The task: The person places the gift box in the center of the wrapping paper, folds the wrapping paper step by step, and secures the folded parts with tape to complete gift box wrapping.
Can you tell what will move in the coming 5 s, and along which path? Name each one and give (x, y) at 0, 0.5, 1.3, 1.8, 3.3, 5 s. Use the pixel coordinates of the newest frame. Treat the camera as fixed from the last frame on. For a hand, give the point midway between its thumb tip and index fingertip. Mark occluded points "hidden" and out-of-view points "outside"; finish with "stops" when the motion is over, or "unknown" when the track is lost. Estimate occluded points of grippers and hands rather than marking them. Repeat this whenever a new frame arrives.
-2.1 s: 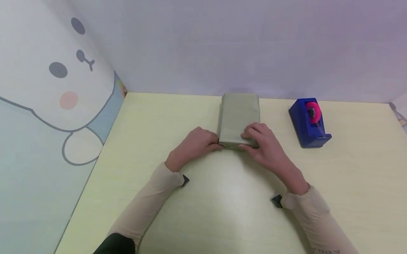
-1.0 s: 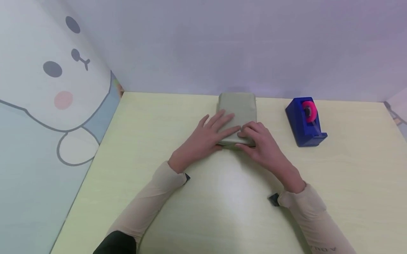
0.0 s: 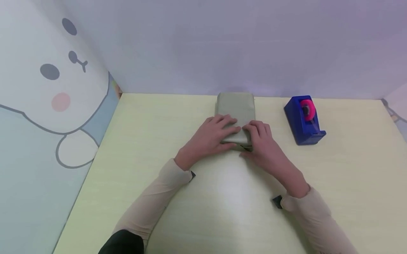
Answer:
right hand: (245, 141) (258, 145) (260, 149) (256, 154) (324, 123) (320, 152)

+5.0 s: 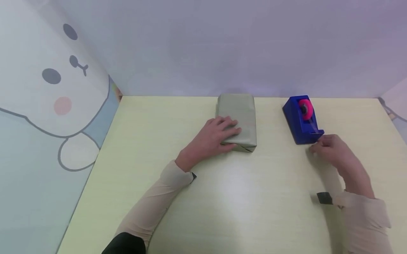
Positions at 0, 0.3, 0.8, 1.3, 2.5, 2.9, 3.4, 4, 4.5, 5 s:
piece of clear tape: (312, 150) (315, 154) (267, 156) (250, 155) (237, 147) hidden hidden hidden hidden hidden
right hand: (319, 150) (318, 152) (273, 158) (254, 166) (238, 149) (235, 148) (238, 148) (234, 150) (236, 144) (239, 144)

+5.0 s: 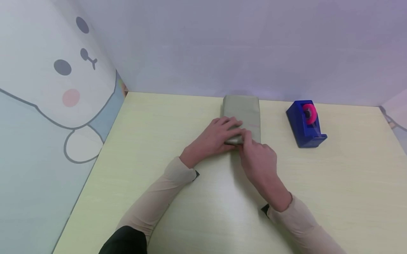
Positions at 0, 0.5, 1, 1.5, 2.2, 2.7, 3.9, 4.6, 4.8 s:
gift box in grey-green wrapping paper: (241, 122) (241, 122) (241, 122) (241, 121) (242, 122) (242, 123) (247, 118) (249, 138) (250, 142)
left hand: (243, 141) (243, 141) (243, 140) (243, 139) (242, 138) (243, 138) (229, 116) (228, 141) (227, 145)
right hand: (244, 143) (246, 145) (246, 145) (250, 146) (260, 144) (256, 143) (268, 127) (270, 152) (270, 156)

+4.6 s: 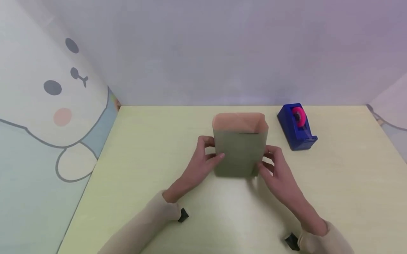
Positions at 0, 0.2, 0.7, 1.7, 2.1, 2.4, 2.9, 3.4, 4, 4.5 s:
gift box in grey-green wrapping paper: (240, 145) (241, 148) (241, 153) stops
left hand: (219, 148) (219, 153) (222, 148) (222, 138) (218, 137) (217, 136) (226, 147) (242, 159) (252, 157) (251, 156)
right hand: (262, 156) (262, 161) (263, 152) (258, 138) (258, 139) (259, 139) (258, 140) (258, 140) (263, 150) (271, 151)

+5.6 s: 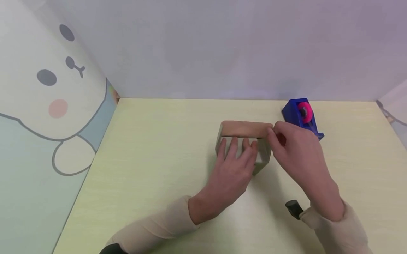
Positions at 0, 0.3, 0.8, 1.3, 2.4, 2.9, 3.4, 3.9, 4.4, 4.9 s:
left hand: (253, 154) (254, 156) (232, 161) (216, 161) (237, 152) (244, 162) (242, 161) (246, 160) (248, 159) (249, 157)
right hand: (275, 140) (272, 141) (262, 143) (262, 143) (261, 145) (264, 146) (267, 166) (264, 167) (279, 161) (278, 157)

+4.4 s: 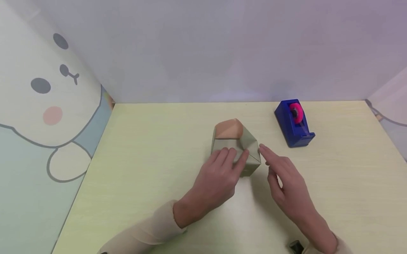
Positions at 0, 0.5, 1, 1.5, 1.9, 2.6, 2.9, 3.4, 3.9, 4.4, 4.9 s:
right hand: (270, 161) (269, 158) (258, 147) (263, 157) (260, 147) (259, 151) (254, 141) (254, 141) (235, 130) (245, 137) (243, 133)

